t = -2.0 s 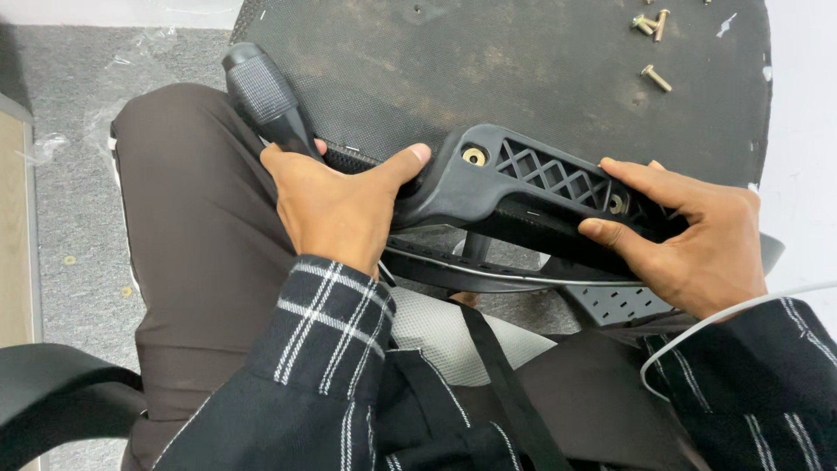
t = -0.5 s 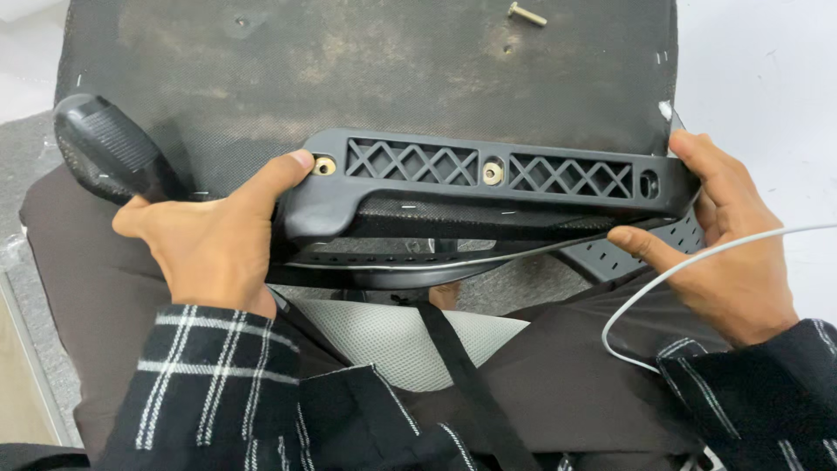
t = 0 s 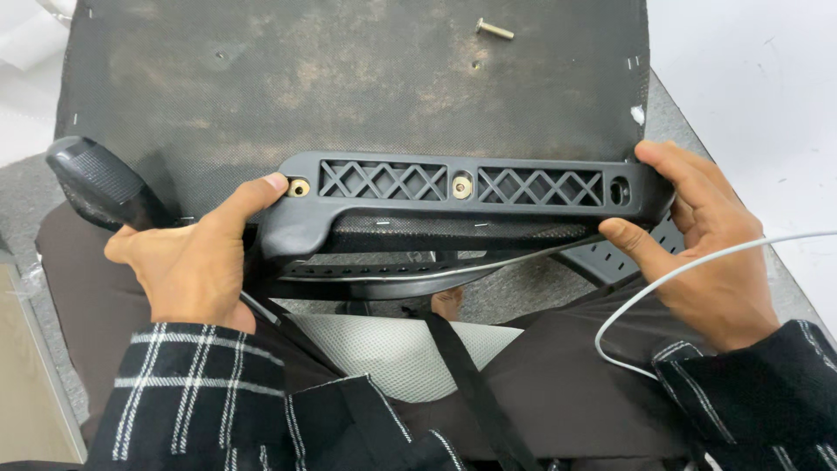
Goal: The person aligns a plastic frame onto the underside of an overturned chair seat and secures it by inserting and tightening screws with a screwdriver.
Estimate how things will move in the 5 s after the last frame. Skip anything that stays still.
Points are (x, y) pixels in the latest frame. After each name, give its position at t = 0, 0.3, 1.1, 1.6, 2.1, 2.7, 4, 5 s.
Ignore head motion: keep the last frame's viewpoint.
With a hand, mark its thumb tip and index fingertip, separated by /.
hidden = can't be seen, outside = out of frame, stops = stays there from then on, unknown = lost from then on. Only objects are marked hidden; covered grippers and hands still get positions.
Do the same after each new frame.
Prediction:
black-handled screwdriver: (118, 196) (118, 198) (153, 183) (165, 184) (173, 193) (184, 211) (193, 205) (190, 203)
black plastic lattice armrest frame: (460, 187) (457, 188) (436, 192) (436, 192) (509, 191) (515, 186) (495, 188) (499, 187)
brass screw: (494, 29) (494, 29) (480, 41) (427, 33) (351, 134) (344, 161) (327, 193) (334, 193)
left hand: (269, 182)/(143, 215) (270, 180)/(147, 216) (275, 180)/(165, 217) (286, 180)/(177, 220) (303, 183)/(185, 230) (311, 191)/(193, 247) (310, 188)/(204, 237) (310, 188)/(202, 239)
right hand: (608, 231)/(638, 152) (620, 211)/(635, 151) (486, 53)/(496, 27) (430, 48)/(432, 53) (355, 143)/(356, 138) (351, 158)/(334, 130) (345, 187)/(333, 168) (348, 189)/(343, 175)

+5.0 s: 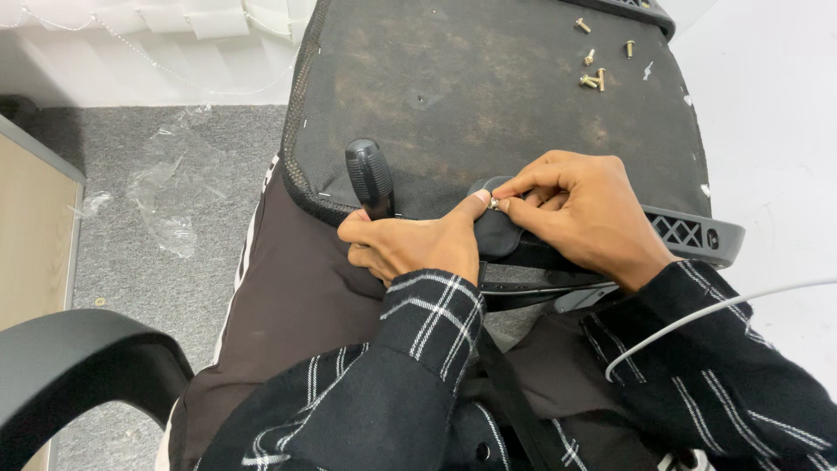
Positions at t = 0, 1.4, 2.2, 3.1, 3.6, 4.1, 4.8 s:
black-handled screwdriver: (373, 184) (528, 113) (536, 108) (699, 86) (661, 71) (631, 62) (630, 55)
black plastic lattice armrest frame: (660, 229) (678, 227) (662, 229) (620, 217) (623, 216) (617, 216) (615, 213)
brass screw: (494, 204) (514, 202) hidden (506, 201) stops
left hand: (481, 195)/(363, 217) (518, 201)/(500, 147) (500, 191)/(489, 150) (514, 204)/(507, 186) (513, 206)/(506, 182) (528, 235)/(499, 179) (527, 249)/(499, 178)
right hand: (509, 204)/(504, 191) (516, 203)/(524, 193) (524, 141)/(506, 120) (711, 95)/(757, 5) (655, 103)/outside (603, 105)/outside (595, 74)/outside

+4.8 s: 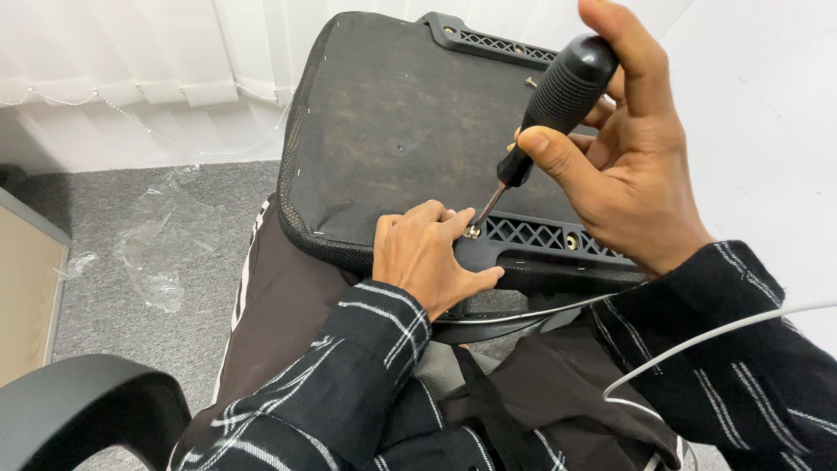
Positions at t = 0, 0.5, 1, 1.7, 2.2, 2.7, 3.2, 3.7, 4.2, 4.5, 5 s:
black-handled screwdriver: (543, 128) (549, 130) (543, 125) (529, 113) (541, 114) (540, 112) (537, 115) (540, 120) (541, 127) (538, 127) (545, 129)
right hand: (523, 139)/(586, 26) (567, 111)/(603, 39) (593, 96)/(573, 14) (566, 90)/(560, 38) (574, 104)/(580, 49) (580, 99)/(575, 50) (557, 81)/(554, 24) (563, 101)/(566, 46) (569, 101)/(565, 36) (561, 104)/(574, 45) (575, 102)/(590, 47)

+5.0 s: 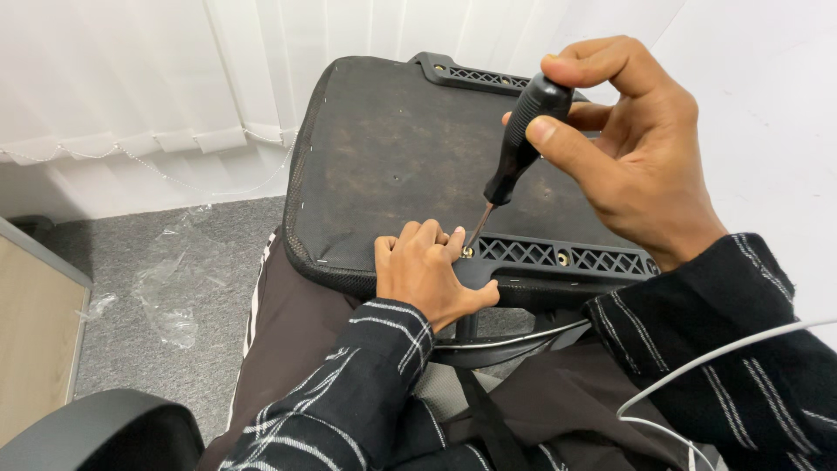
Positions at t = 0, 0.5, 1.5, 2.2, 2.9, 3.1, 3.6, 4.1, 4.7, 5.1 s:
right hand: (540, 126)/(547, 81) (530, 128)/(534, 81) (520, 128)/(519, 77) (536, 123)/(537, 71) (546, 122)/(539, 77) (536, 126)/(536, 82) (541, 124)/(530, 77) (530, 129)/(514, 81) (546, 129)/(529, 79) (522, 129)/(526, 74)

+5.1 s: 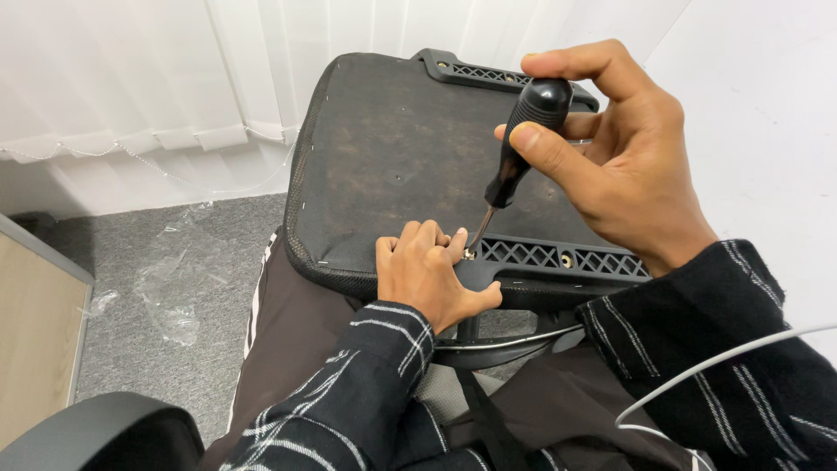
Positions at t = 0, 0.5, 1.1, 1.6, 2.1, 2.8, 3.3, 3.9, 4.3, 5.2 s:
black-handled screwdriver: (515, 156) (521, 152) (523, 148) (518, 150) (516, 149) (511, 149) (522, 144) (577, 138) (668, 262) hidden
right hand: (523, 132)/(527, 76) (526, 117)/(545, 65) (565, 124)/(551, 71) (528, 122)/(539, 66) (531, 133)/(537, 66) (527, 132)/(528, 69) (534, 127)/(542, 66) (615, 107)/(645, 43) (733, 257)/(717, 274) unknown

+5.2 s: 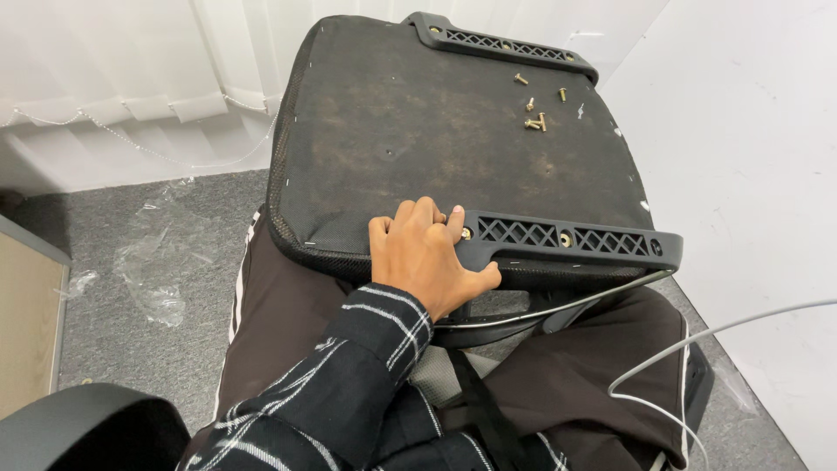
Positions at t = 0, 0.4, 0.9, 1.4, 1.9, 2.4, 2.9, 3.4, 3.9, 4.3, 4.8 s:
black-handled screwdriver: hidden hidden (633, 338) (651, 210) (668, 136) (688, 41) (785, 130) (645, 122) (582, 125) (571, 136) (571, 137)

